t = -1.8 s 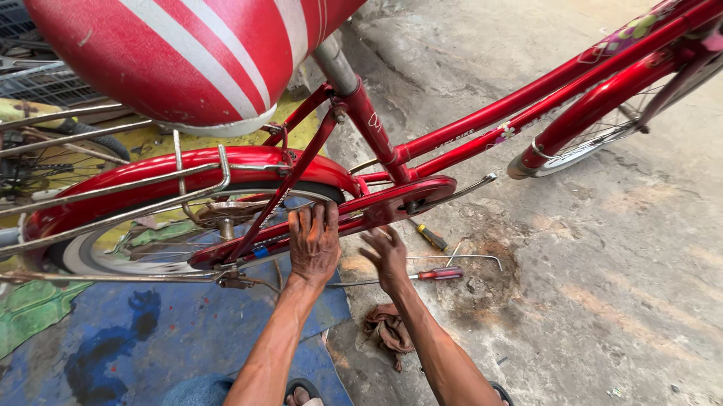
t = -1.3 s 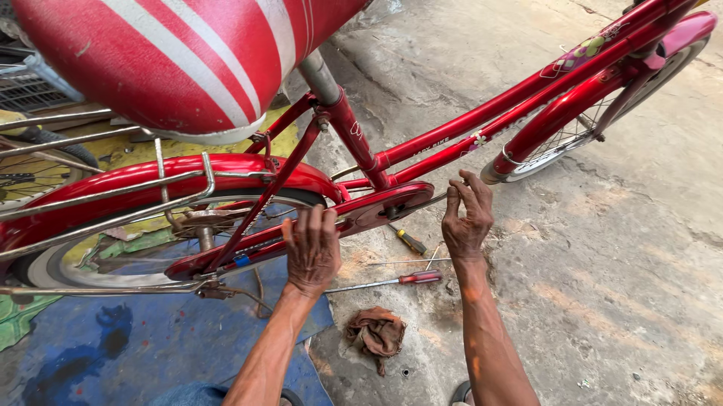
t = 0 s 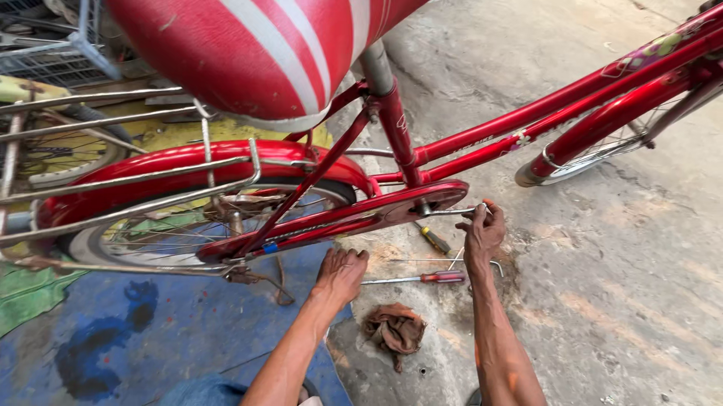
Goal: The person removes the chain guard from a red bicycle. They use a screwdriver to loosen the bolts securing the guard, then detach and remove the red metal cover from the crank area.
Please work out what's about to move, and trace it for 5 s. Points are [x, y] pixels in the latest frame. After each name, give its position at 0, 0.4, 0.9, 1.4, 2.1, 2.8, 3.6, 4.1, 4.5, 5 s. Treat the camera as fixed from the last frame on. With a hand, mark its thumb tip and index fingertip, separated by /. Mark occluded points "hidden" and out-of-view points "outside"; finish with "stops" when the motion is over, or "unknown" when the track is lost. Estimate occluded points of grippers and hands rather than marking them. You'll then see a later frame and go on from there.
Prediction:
silver bicycle crank arm: [452, 212] [465, 200] [419, 219] [425, 202] [406, 211] [409, 214] [418, 214] [423, 214] [435, 216] [391, 215]
left hand: [355, 275]/[365, 253] [358, 269]/[368, 247] [351, 280]/[353, 253] [327, 286]/[332, 278] [317, 292]/[319, 285] [356, 229]/[349, 238] [331, 213]/[335, 211] [332, 217]/[330, 220] [323, 221]/[324, 215] [320, 220]/[323, 217]
right hand: [484, 200]/[485, 195] [502, 177]/[507, 176] [419, 219]/[406, 224] [430, 202]/[427, 193] [403, 228]/[400, 217] [368, 230]/[378, 214] [359, 218]/[370, 191] [417, 211]/[430, 195] [433, 227]/[458, 209] [346, 235]/[347, 214]

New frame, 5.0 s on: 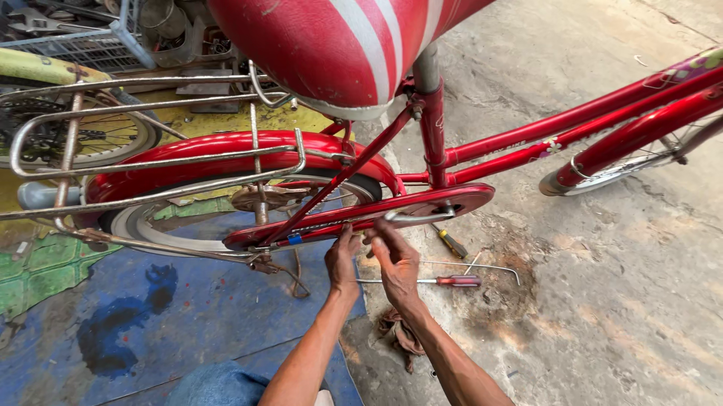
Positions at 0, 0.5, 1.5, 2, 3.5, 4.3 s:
silver bicycle crank arm: [420, 218] [464, 219] [419, 227] [494, 204] [412, 229] [414, 222]
left hand: [348, 219]/[349, 216] [347, 217]/[349, 213] [347, 217]/[350, 212] [349, 218]/[352, 222] [368, 201]/[365, 202] [365, 206]/[370, 211]
right hand: [374, 235]/[376, 214] [479, 211]/[473, 199] [397, 241]/[389, 227] [538, 184]/[538, 180] [388, 238]/[377, 238] [388, 221]/[382, 230]

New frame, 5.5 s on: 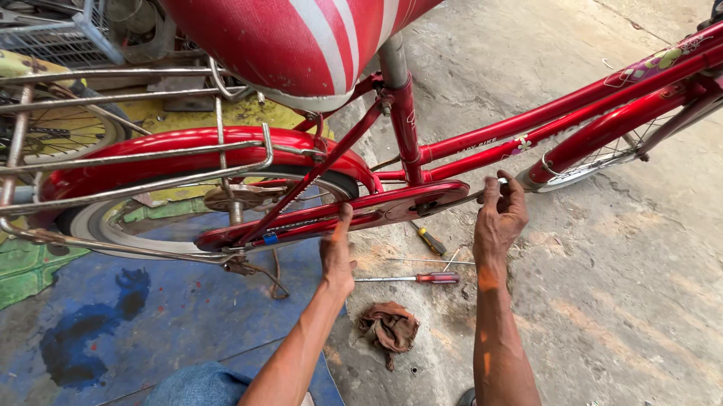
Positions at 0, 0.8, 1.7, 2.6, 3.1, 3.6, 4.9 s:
silver bicycle crank arm: [461, 201] [448, 213] [443, 193] [470, 205] [470, 205] [449, 210] [417, 214]
left hand: [346, 208]/[333, 248] [412, 203]/[409, 194] [404, 183]/[400, 171] [403, 194]/[406, 194] [407, 205]/[402, 195] [408, 198]/[410, 188] [400, 197]/[405, 194]
right hand: [493, 181]/[496, 172] [481, 195]/[478, 198] [448, 201]/[441, 183] [438, 160]/[428, 192] [417, 160]/[413, 188] [476, 205]/[479, 203] [363, 237]/[360, 241]

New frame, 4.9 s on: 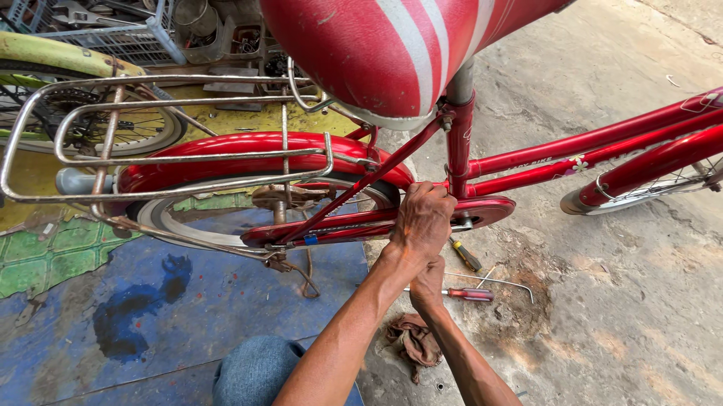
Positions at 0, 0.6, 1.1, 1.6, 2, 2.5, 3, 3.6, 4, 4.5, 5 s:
silver bicycle crank arm: [458, 228] [457, 225] [464, 224] [455, 213] [510, 220] [492, 228] [501, 225] [486, 232] [445, 239] [445, 231] [496, 213]
left hand: [444, 210]/[449, 207] [439, 208]/[443, 204] [438, 212]/[442, 205] [444, 188]/[442, 197] [437, 206]/[442, 204] [438, 222]/[439, 204] [427, 218]/[438, 205] [430, 218]/[436, 205] [426, 218]/[436, 204] [419, 214]/[420, 209] [423, 218]/[428, 208]
right hand: [401, 246]/[397, 250] [426, 237]/[426, 230] [416, 233]/[441, 220] [448, 220]/[457, 213] [530, 212]/[569, 207] [516, 222]/[532, 222] [541, 215]/[548, 215] [513, 222]/[515, 230] [433, 243]/[425, 247] [401, 242]/[399, 244] [519, 213]/[511, 199]

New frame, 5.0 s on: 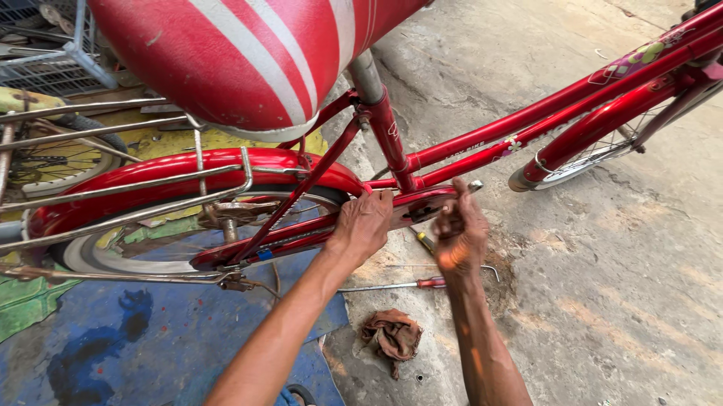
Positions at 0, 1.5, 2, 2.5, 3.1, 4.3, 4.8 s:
silver bicycle crank arm: [443, 201] [406, 222] [409, 222] [408, 220] [393, 217] [419, 211] [427, 205]
left hand: [378, 215]/[381, 204] [385, 216]/[385, 202] [386, 218]/[386, 202] [383, 214]/[383, 203] [377, 234]/[371, 221] [390, 215]/[385, 201] [390, 216]/[385, 201]
right hand: [463, 198]/[455, 185] [359, 243]/[353, 254] [425, 209]/[438, 200] [389, 236]/[393, 224] [396, 226]/[407, 216] [412, 207]/[425, 194] [430, 202]/[450, 184]

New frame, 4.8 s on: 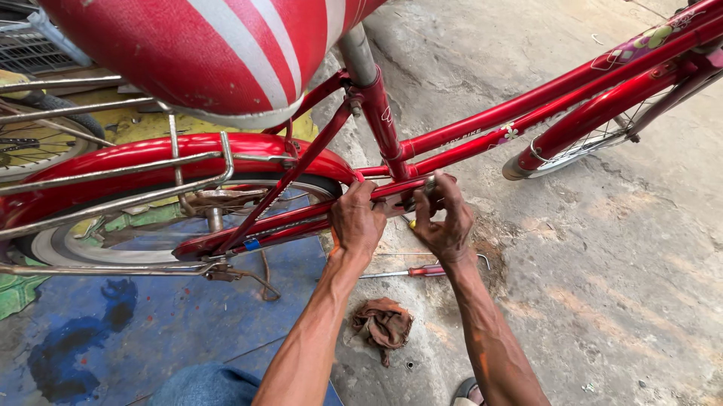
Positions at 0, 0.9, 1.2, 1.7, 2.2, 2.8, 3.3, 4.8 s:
silver bicycle crank arm: [419, 194] [434, 193] [441, 193] [439, 190] [411, 195] [429, 190] [407, 196] [426, 188]
left hand: [382, 205]/[377, 190] [381, 203]/[376, 190] [381, 204]/[375, 194] [383, 204]/[375, 194] [374, 199]/[365, 202] [385, 190]/[387, 190] [394, 198]/[390, 185] [372, 217]/[385, 173]
right hand: [423, 191]/[443, 173] [437, 186]/[461, 169] [443, 179]/[467, 164] [447, 182]/[477, 167] [420, 193]/[430, 181] [428, 188]/[457, 168] [410, 195]/[423, 177] [428, 185]/[451, 168]

